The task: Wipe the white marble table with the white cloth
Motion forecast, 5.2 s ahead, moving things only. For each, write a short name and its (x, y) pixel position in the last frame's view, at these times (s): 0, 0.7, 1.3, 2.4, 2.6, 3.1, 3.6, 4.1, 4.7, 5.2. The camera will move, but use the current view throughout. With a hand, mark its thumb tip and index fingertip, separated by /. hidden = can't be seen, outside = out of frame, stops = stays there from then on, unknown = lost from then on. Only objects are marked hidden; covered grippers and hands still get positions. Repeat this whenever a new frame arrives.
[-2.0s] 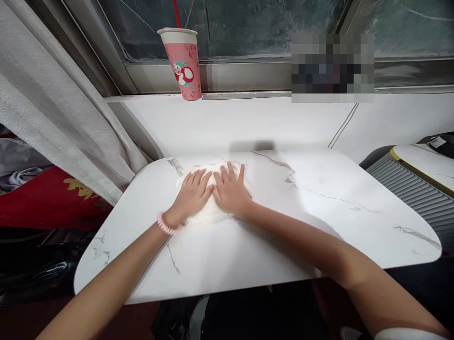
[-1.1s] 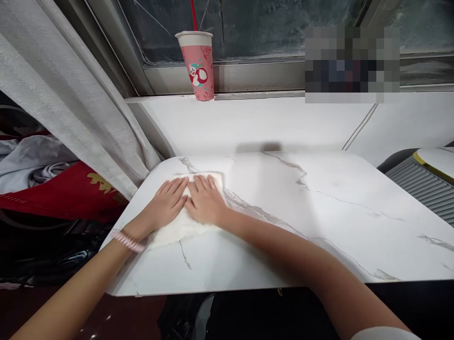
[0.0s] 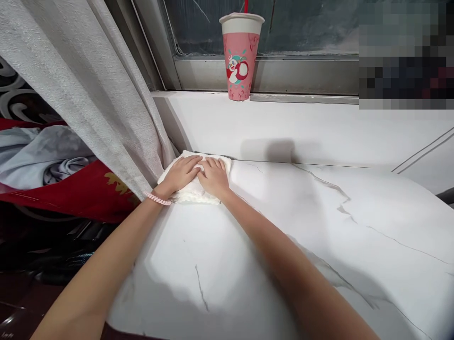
white cloth: (195, 179) (185, 285) (242, 219) (281, 194) (285, 217) (344, 330) (320, 231) (304, 185) (311, 185) (331, 211)
left hand: (198, 167)/(203, 159) (185, 260)/(193, 229) (242, 202)/(242, 188) (283, 180)/(283, 174) (290, 202)/(286, 189) (344, 301)/(329, 255) (327, 216)/(325, 201) (309, 173)/(307, 165) (318, 174)/(316, 166) (343, 201)/(335, 186)
right hand: (201, 171)/(198, 164) (190, 278)/(187, 248) (246, 210)/(239, 195) (290, 187)/(281, 176) (296, 209)/(285, 193) (356, 319)/(327, 274) (334, 214)/(316, 202) (314, 170)/(304, 165) (322, 173)/(314, 164) (346, 197)/(333, 186)

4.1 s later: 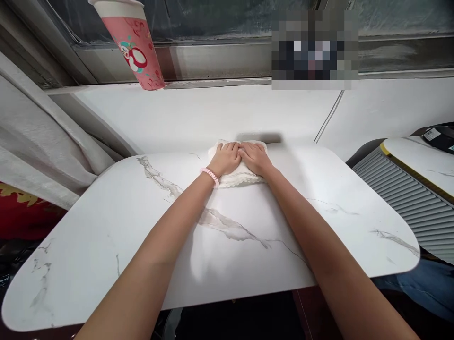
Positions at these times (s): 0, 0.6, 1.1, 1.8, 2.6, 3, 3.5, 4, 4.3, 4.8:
white cloth: (239, 165) (245, 164) (257, 183) (303, 211) (277, 172) (208, 164) (137, 185) (230, 170) (295, 180) (207, 204)
left hand: (239, 153)/(241, 147) (246, 153)/(247, 146) (260, 172)/(258, 161) (317, 198)/(304, 181) (281, 159)/(279, 152) (210, 153)/(213, 145) (133, 171)/(138, 164) (231, 159)/(229, 153) (297, 169)/(291, 158) (209, 189)/(213, 175)
right hand: (241, 150)/(237, 148) (249, 151)/(247, 145) (263, 169)/(258, 161) (316, 192)/(304, 181) (283, 156)/(279, 151) (215, 151)/(214, 147) (138, 170)/(140, 164) (235, 159)/(231, 152) (301, 167)/(295, 159) (213, 185)/(212, 177)

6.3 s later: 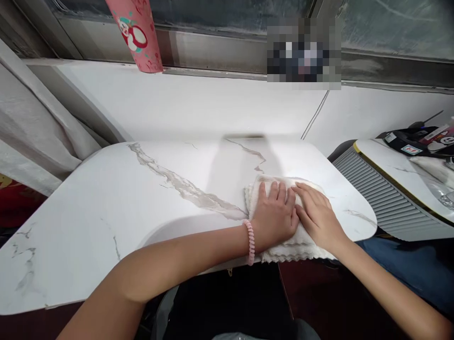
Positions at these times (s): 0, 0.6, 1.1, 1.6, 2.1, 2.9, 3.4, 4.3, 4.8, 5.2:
white cloth: (289, 219) (256, 160) (248, 153) (248, 155) (247, 166) (248, 206) (246, 224) (245, 226) (232, 204) (218, 174)
left hand: (296, 209)/(292, 190) (261, 149)/(259, 143) (251, 140)/(251, 135) (250, 142)/(249, 137) (250, 155)/(248, 147) (255, 194)/(253, 179) (253, 212)/(251, 191) (252, 218)/(249, 195) (236, 191)/(236, 176) (221, 163)/(223, 158)
right hand: (296, 204)/(289, 188) (263, 149)/(258, 143) (254, 140)/(250, 136) (254, 142)/(250, 137) (253, 154)/(250, 148) (258, 191)/(252, 179) (256, 206)/(249, 189) (255, 223)/(245, 204) (239, 201)/(231, 183) (223, 171)/(220, 159)

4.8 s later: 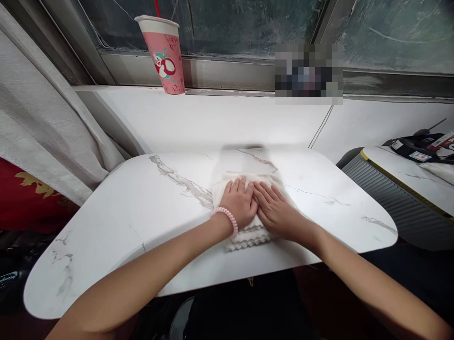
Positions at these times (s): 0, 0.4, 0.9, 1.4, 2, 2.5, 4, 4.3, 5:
white cloth: (250, 211) (234, 182) (225, 163) (221, 161) (223, 159) (223, 160) (217, 171) (215, 164) (225, 217)
left hand: (254, 198)/(252, 184) (237, 171)/(238, 167) (220, 154)/(222, 156) (220, 154)/(220, 150) (190, 138)/(199, 136) (219, 158)/(218, 150) (214, 155)/(213, 150) (211, 148)/(211, 145) (224, 201)/(225, 185)
right hand: (257, 208)/(248, 190) (239, 180)/(234, 168) (227, 160)/(225, 152) (224, 158)/(221, 151) (252, 138)/(243, 132) (230, 157)/(227, 149) (217, 161)/(217, 153) (216, 152)/(215, 147) (228, 207)/(227, 197)

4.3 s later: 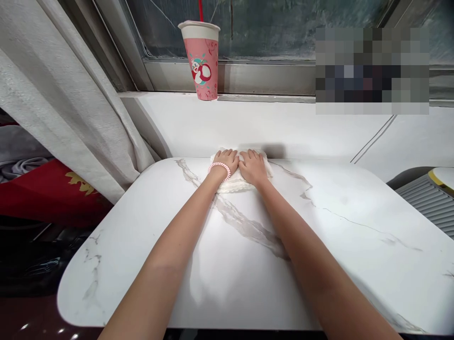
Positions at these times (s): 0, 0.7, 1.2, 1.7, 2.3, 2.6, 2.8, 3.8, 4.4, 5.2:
white cloth: (238, 173) (249, 238) (187, 267) (179, 190) (194, 171) (175, 187) (167, 217) (229, 185) (236, 182) (248, 210)
left hand: (237, 156)/(236, 152) (250, 219)/(251, 200) (186, 243)/(200, 219) (179, 174)/(184, 167) (192, 157)/(196, 153) (172, 172)/(178, 165) (164, 199)/(172, 187) (227, 171)/(229, 164) (235, 168)/(236, 161) (247, 190)/(249, 181)
right hand: (242, 160)/(240, 155) (255, 228)/(252, 214) (188, 259)/(190, 230) (178, 181)/(181, 173) (192, 162)/(193, 158) (170, 178)/(175, 171) (163, 210)/(168, 194) (232, 177)/(226, 170) (240, 173)/(234, 167) (254, 198)/(245, 187)

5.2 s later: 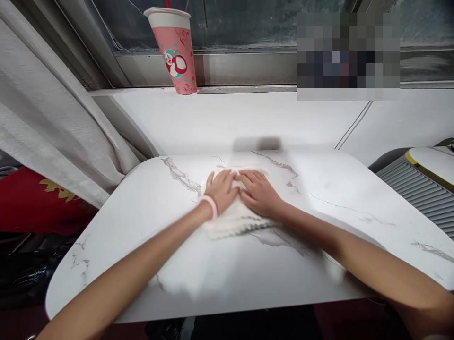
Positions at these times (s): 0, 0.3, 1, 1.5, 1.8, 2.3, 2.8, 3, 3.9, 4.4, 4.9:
white cloth: (236, 203) (235, 175) (239, 171) (250, 230) (270, 271) (274, 195) (282, 169) (294, 170) (354, 251) (295, 187) (275, 166)
left hand: (234, 183)/(237, 175) (232, 155)/(234, 153) (236, 154)/(236, 151) (247, 210)/(244, 194) (274, 246)/(260, 216) (278, 179)/(267, 169) (286, 154)/(279, 150) (303, 157)/(293, 151) (358, 242)/(341, 211) (301, 177)/(295, 165) (277, 155)/(274, 149)
right hand: (241, 190)/(232, 181) (240, 164)/(232, 158) (242, 162)/(236, 157) (253, 218)/(244, 203) (274, 252)/(257, 227) (275, 181)/(265, 174) (286, 156)/(279, 151) (303, 158)/(295, 152) (353, 232)/(337, 212) (301, 175)/(294, 169) (278, 154)/(272, 150)

